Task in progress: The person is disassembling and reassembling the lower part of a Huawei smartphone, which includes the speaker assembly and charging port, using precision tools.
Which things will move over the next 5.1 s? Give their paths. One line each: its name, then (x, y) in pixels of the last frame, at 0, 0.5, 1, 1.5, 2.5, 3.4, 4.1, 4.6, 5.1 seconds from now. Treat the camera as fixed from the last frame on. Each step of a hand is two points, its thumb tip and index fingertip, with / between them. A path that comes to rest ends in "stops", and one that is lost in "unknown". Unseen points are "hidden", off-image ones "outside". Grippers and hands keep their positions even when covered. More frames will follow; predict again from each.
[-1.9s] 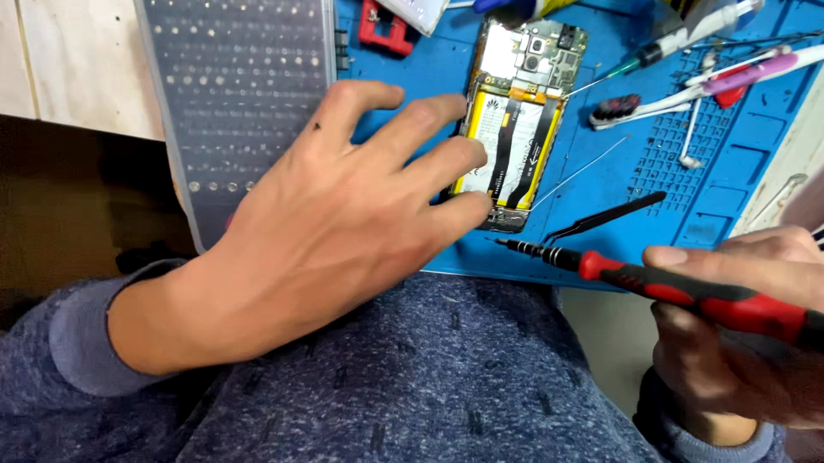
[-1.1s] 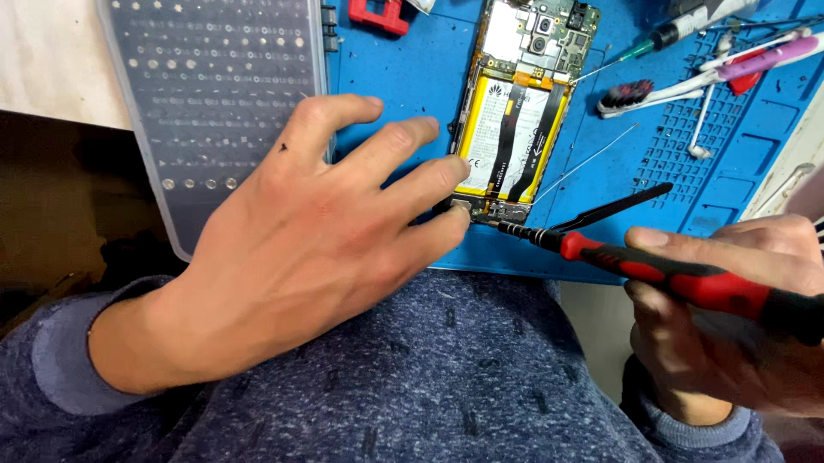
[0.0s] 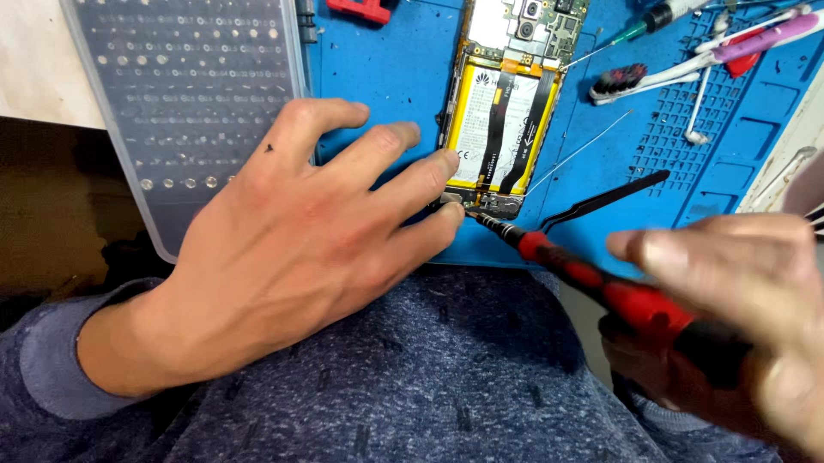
red and black precision screwdriver: (599, 286) (575, 301) (566, 305) (547, 316) (557, 302) (559, 308) (558, 310) (567, 294) (567, 308)
left hand: (432, 192)/(409, 217) (430, 202)/(408, 218) (426, 204)/(403, 222) (415, 202)/(397, 219) (419, 202)/(400, 217) (426, 204)/(396, 223) (429, 196)/(403, 220) (420, 203)/(399, 221) (428, 210)/(409, 214)
right hand: (622, 344)/(660, 245) (706, 413)/(614, 298) (616, 404)/(619, 287) (562, 382)/(606, 424) (590, 385)/(680, 295) (559, 308)/(555, 304) (562, 350)/(592, 328) (568, 340)/(629, 336) (577, 353)/(588, 296)

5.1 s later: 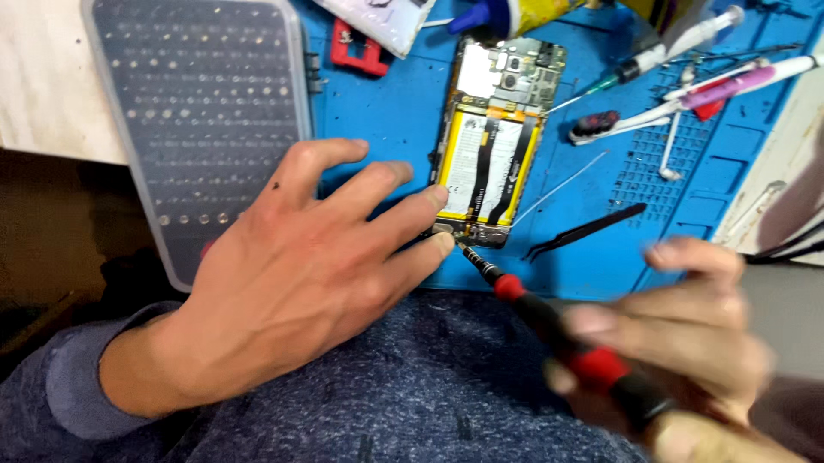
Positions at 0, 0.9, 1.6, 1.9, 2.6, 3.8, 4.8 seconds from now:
red and black precision screwdriver: (554, 332) (495, 352) (510, 350) (537, 335) (581, 290) (789, 210) (791, 255)
small metal screwdriver bit: (460, 244) (487, 248) (502, 239) (486, 241) (460, 245) (623, 188) (552, 245)
left hand: (424, 239)/(406, 243) (415, 249)/(447, 235) (412, 252)/(443, 237) (412, 256)/(438, 233) (414, 244)/(426, 240) (413, 256)/(449, 234) (603, 273)/(577, 244)
right hand: (563, 375)/(573, 320) (510, 397)/(484, 388) (515, 375)/(498, 343) (543, 348)/(534, 335) (580, 314)/(622, 281) outside outside

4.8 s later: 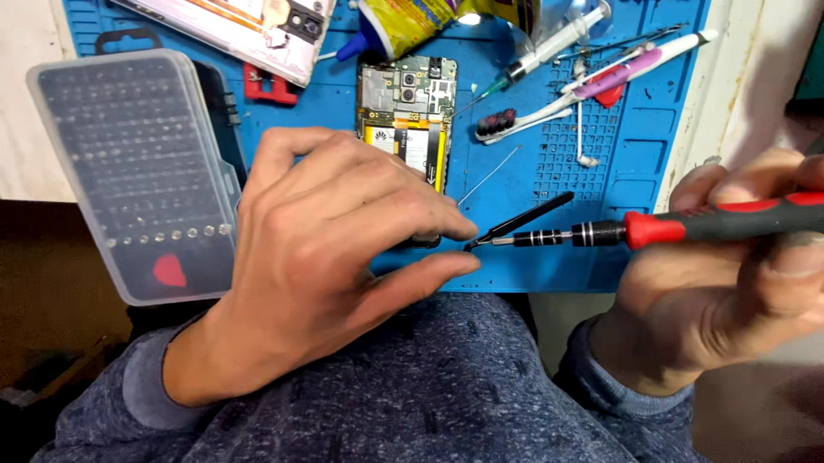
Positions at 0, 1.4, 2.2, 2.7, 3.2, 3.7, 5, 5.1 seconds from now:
red and black precision screwdriver: (702, 226) (729, 278) (724, 279) (713, 311) (709, 288) (581, 264) (526, 302) (526, 301)
small metal screwdriver bit: (489, 242) (488, 258) (483, 251) (472, 250) (490, 244) (439, 235) (418, 243) (420, 243)
left hand: (481, 254)/(461, 231) (435, 267)/(471, 243) (440, 253)/(472, 243) (440, 259)/(459, 235) (440, 337)/(433, 201) (363, 226)/(363, 247) (353, 220)/(338, 260) (353, 220)/(335, 260)
right hand: (779, 239)/(809, 172) outside/(772, 269) outside/(773, 259) outside/(750, 285) (781, 223)/outside (594, 271)/(659, 254) (530, 321)/(556, 292) (561, 358)/(552, 275)

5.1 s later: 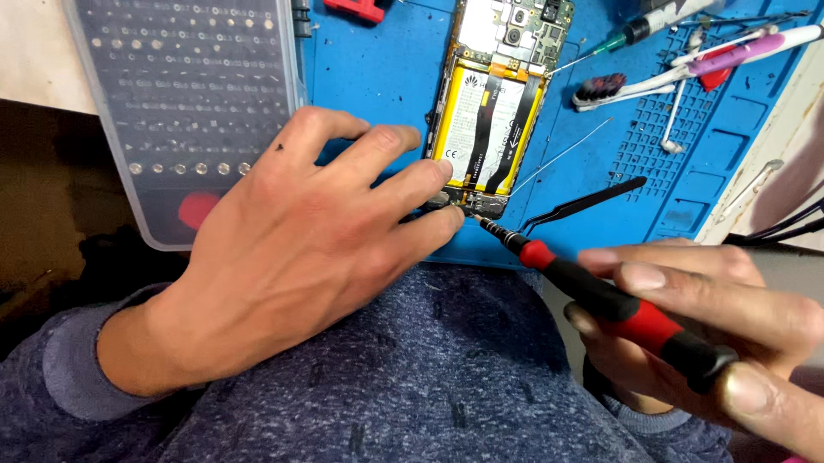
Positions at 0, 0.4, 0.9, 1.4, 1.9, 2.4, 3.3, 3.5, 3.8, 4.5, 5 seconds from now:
red and black precision screwdriver: (590, 291) (552, 315) (574, 304) (572, 304) (573, 301) (582, 288) (593, 273) (592, 293) (589, 280) (573, 289) (577, 284)
left hand: (424, 181)/(398, 225) (429, 181)/(399, 223) (432, 187)/(414, 217) (431, 190)/(411, 220) (426, 182)/(403, 225) (439, 192)/(417, 223) (434, 187)/(415, 220) (434, 188)/(414, 218) (433, 184)/(409, 222) (434, 180)/(415, 220) (436, 184)/(418, 220)
right hand: (617, 351)/(632, 266) (541, 335)/(651, 393) (527, 323)/(583, 280) (549, 323)/(592, 276) (569, 329)/(571, 281) (601, 321)/(594, 272) (572, 305)/(627, 267) (563, 291)/(665, 347) (557, 293)/(662, 301) (560, 304)/(610, 302) (578, 301)/(582, 261)

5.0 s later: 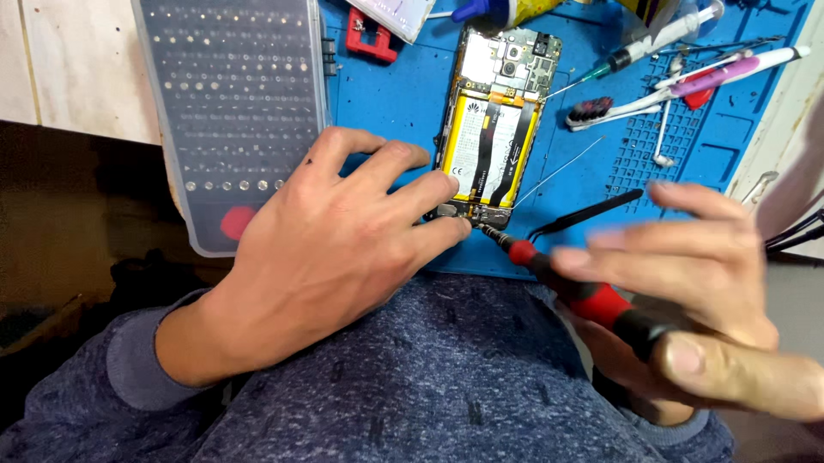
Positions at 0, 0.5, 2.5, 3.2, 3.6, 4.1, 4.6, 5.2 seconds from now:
red and black precision screwdriver: (568, 287) (571, 291) (713, 257) (682, 219) (665, 233) (657, 223) (657, 222) (722, 239)
small metal screwdriver bit: (478, 225) (478, 226) (550, 204) (632, 123) (589, 157) (581, 148) (580, 147) (630, 150)
left hand: (439, 200)/(424, 231) (435, 197)/(421, 233) (424, 201)/(416, 232) (451, 206)/(462, 204) (466, 189)/(454, 209) (461, 232)/(488, 223) (462, 228)/(486, 221) (468, 231)/(496, 227)
right hand: (570, 303)/(571, 266) (551, 297)/(571, 269) (782, 304)/(793, 268) (686, 232)/(699, 268) (662, 240)/(684, 274) (661, 235)/(680, 263) (657, 232)/(678, 257) (742, 258)/(787, 285)

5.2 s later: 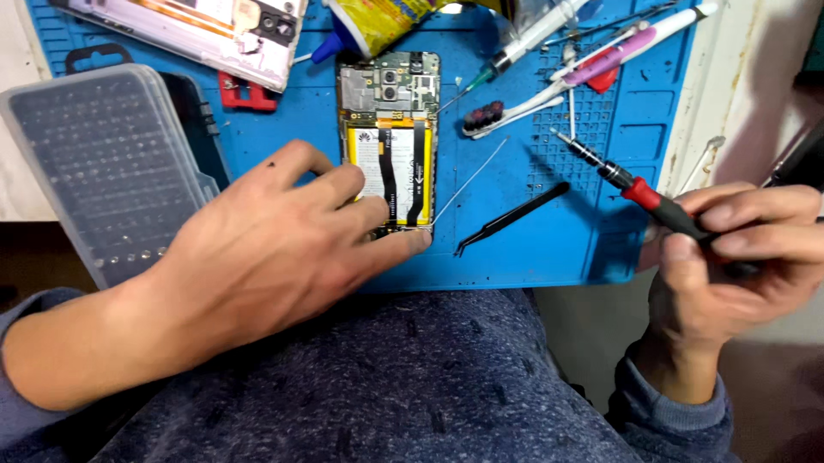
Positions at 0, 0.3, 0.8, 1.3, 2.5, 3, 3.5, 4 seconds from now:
red and black precision screwdriver: (663, 211) (722, 198) (555, 233) (565, 217) (207, 90) (197, 83) outside (164, 108)
small metal screwdriver bit: (556, 132) (587, 141) (395, 180) (422, 187) hidden (79, 235) outside outside
screwdriver bit case with clear lid: (109, 177) (109, 177) (109, 177) (109, 177) (109, 177) (171, 190) (90, 188) (153, 186)
left hand: (382, 246)/(415, 236) (370, 251)/(411, 234) (450, 210)/(455, 176) (413, 170)/(398, 182) outside (39, 245)/(71, 241) outside outside
right hand: (684, 229)/(737, 251) (761, 233)/(778, 205) (602, 262)/(676, 277) (575, 235)/(643, 219) (199, 235)/(224, 173) (191, 223)/(232, 164) (41, 284)/(15, 188) (176, 230)/(174, 199)

